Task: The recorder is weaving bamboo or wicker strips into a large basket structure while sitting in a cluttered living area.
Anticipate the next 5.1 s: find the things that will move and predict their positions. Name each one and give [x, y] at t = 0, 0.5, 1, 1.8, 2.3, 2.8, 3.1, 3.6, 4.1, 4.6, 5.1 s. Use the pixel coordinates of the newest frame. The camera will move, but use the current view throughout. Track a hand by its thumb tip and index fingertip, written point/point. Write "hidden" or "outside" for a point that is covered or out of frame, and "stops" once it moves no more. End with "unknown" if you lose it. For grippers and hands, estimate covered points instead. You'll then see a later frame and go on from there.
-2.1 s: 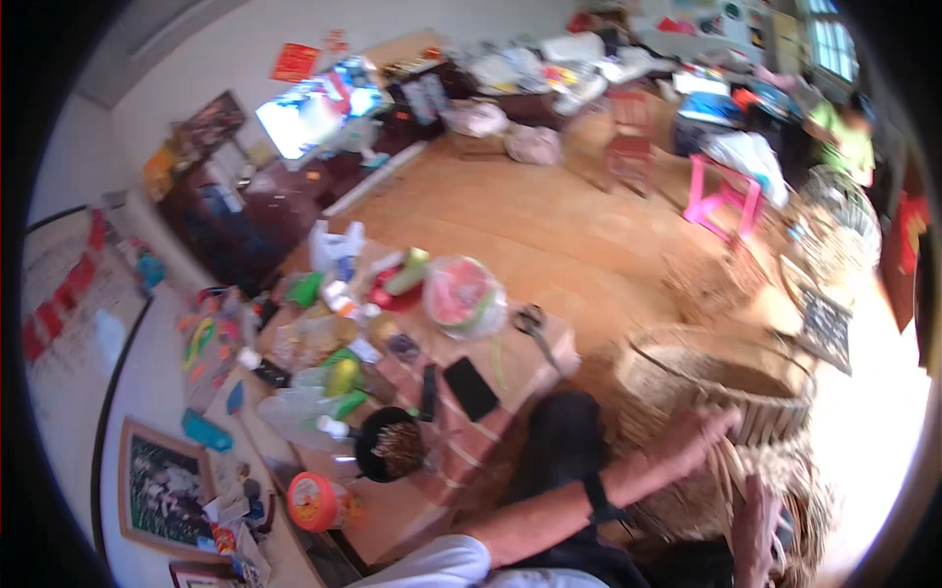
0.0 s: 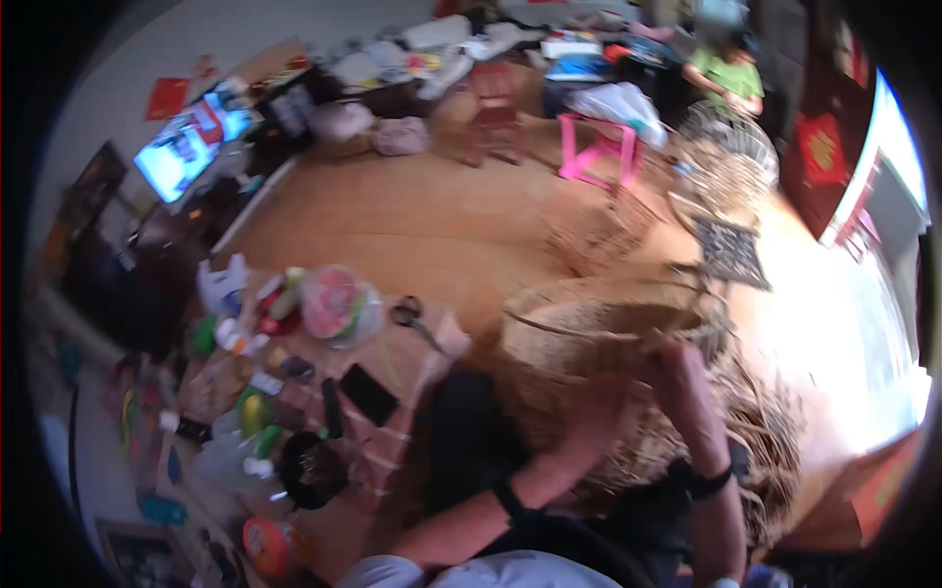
dried reed weaving strip: [648, 353] [621, 330] [627, 333] [619, 351] [626, 367] [622, 363] [660, 364] [685, 403] [683, 401] [717, 386] [665, 393]
dried reed weaving strip: hidden hidden hidden hidden hidden [655, 438] [658, 441] [663, 452] [660, 450] [770, 347] [684, 309]
left hand: [626, 406]/[634, 380] [626, 398]/[633, 378] [621, 401]/[633, 373] [626, 405]/[636, 375] [622, 411]/[634, 389] [628, 386]/[639, 374] [633, 383]/[644, 373] [635, 383]/[642, 377] [631, 408]/[642, 384] [637, 386]/[631, 376] [625, 400]/[639, 362]
right hand: [648, 361]/[649, 357] [642, 365]/[649, 370] [646, 370]/[647, 355] [660, 396]/[675, 379] [670, 387]/[673, 390] [649, 380]/[659, 366] [685, 382]/[686, 383] [752, 412]/[742, 409] [671, 513]/[676, 497] [708, 414]/[703, 400] [662, 344]/[661, 334]

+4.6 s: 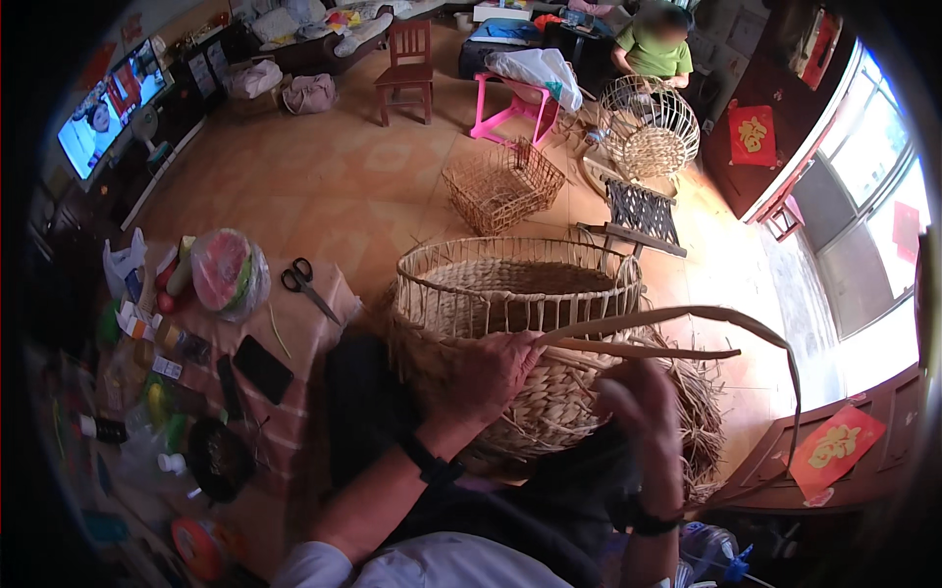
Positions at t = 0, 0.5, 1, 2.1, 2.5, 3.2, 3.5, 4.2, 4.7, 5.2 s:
dried reed weaving strip: [633, 350] [574, 357] hidden hidden hidden [579, 356] [597, 346] [603, 374] stops
dried reed weaving strip: [692, 312] [594, 268] [580, 252] [573, 264] [556, 270] [527, 296] [510, 305] [539, 316] [613, 362] [589, 386]
left hand: [543, 349]/[536, 339] [530, 364]/[544, 323] [548, 357]/[547, 339] [544, 353]/[551, 342] [550, 357]/[554, 351] [548, 351]/[553, 335] [553, 349]/[548, 342] [556, 345]/[544, 346] stops
right hand: [626, 382]/[619, 365] [569, 304]/[567, 294] [552, 316]/[557, 300] [564, 323]/[574, 304] [577, 335]/[587, 328] [618, 344]/[627, 333] [640, 344]/[646, 330] [655, 383]/[641, 374] [688, 426]/[682, 412] [679, 426]/[676, 421]

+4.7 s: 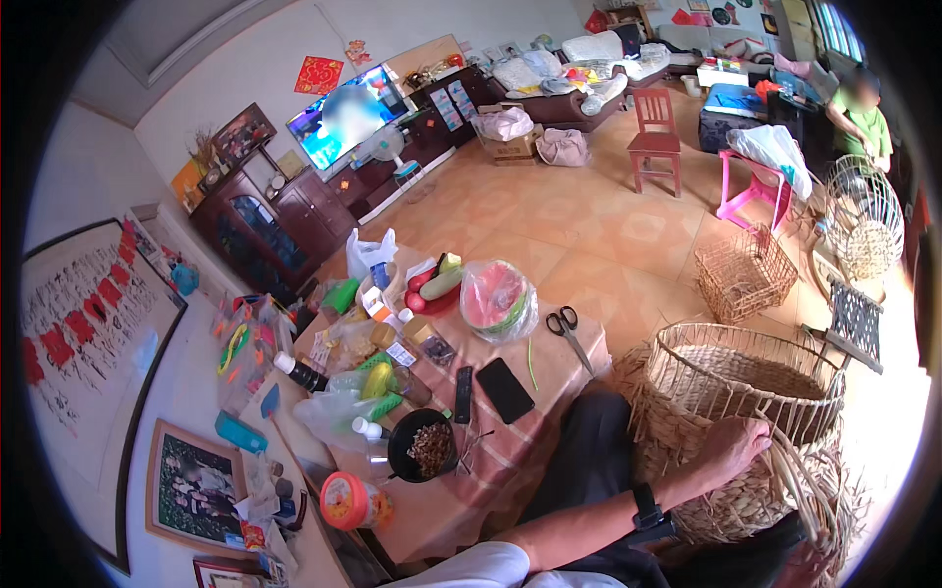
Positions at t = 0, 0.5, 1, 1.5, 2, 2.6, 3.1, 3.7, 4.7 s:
dried reed weaving strip: [786, 482] [791, 478] [780, 455] [772, 467] [792, 465] [796, 474] [786, 466] hidden [787, 479]
dried reed weaving strip: [799, 467] [774, 485] [768, 482] [762, 479] [767, 475] [828, 475] [833, 393] [774, 481] [803, 425]
left hand: [768, 439]/[759, 440] [768, 438]/[759, 438] [768, 439]/[759, 438] [750, 442]/[758, 435] [754, 435]/[772, 431] [764, 459]/[769, 441] [761, 483]/[775, 425] [765, 476]/[770, 449] [761, 479]/[777, 435]
right hand: [822, 550]/[825, 535] [816, 549]/[816, 544] [786, 468]/[797, 457] [785, 484]/[791, 480] [761, 500]/[774, 494] [840, 511]/[837, 491] [815, 393]/[809, 390] [782, 429]/[783, 416] [847, 424]/[856, 414]

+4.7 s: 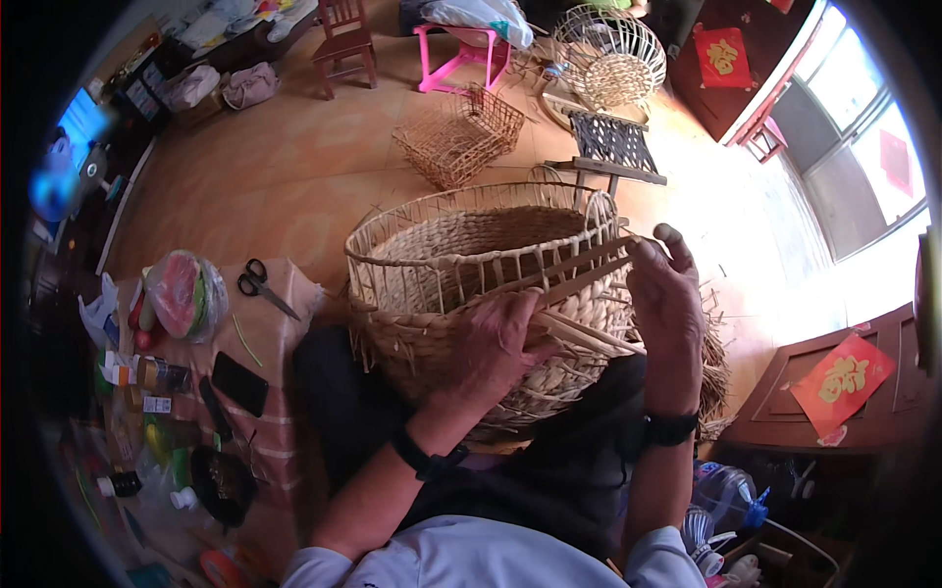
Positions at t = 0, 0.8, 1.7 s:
dried reed weaving strip: [586, 335] [574, 337] [524, 349]
dried reed weaving strip: [574, 272] [597, 228] [573, 249]
left hand: [551, 345]/[541, 294] [551, 343]/[535, 312] [508, 362]/[490, 314]
right hand: [642, 253]/[650, 238] [593, 258]/[605, 262] [572, 271]/[579, 288]

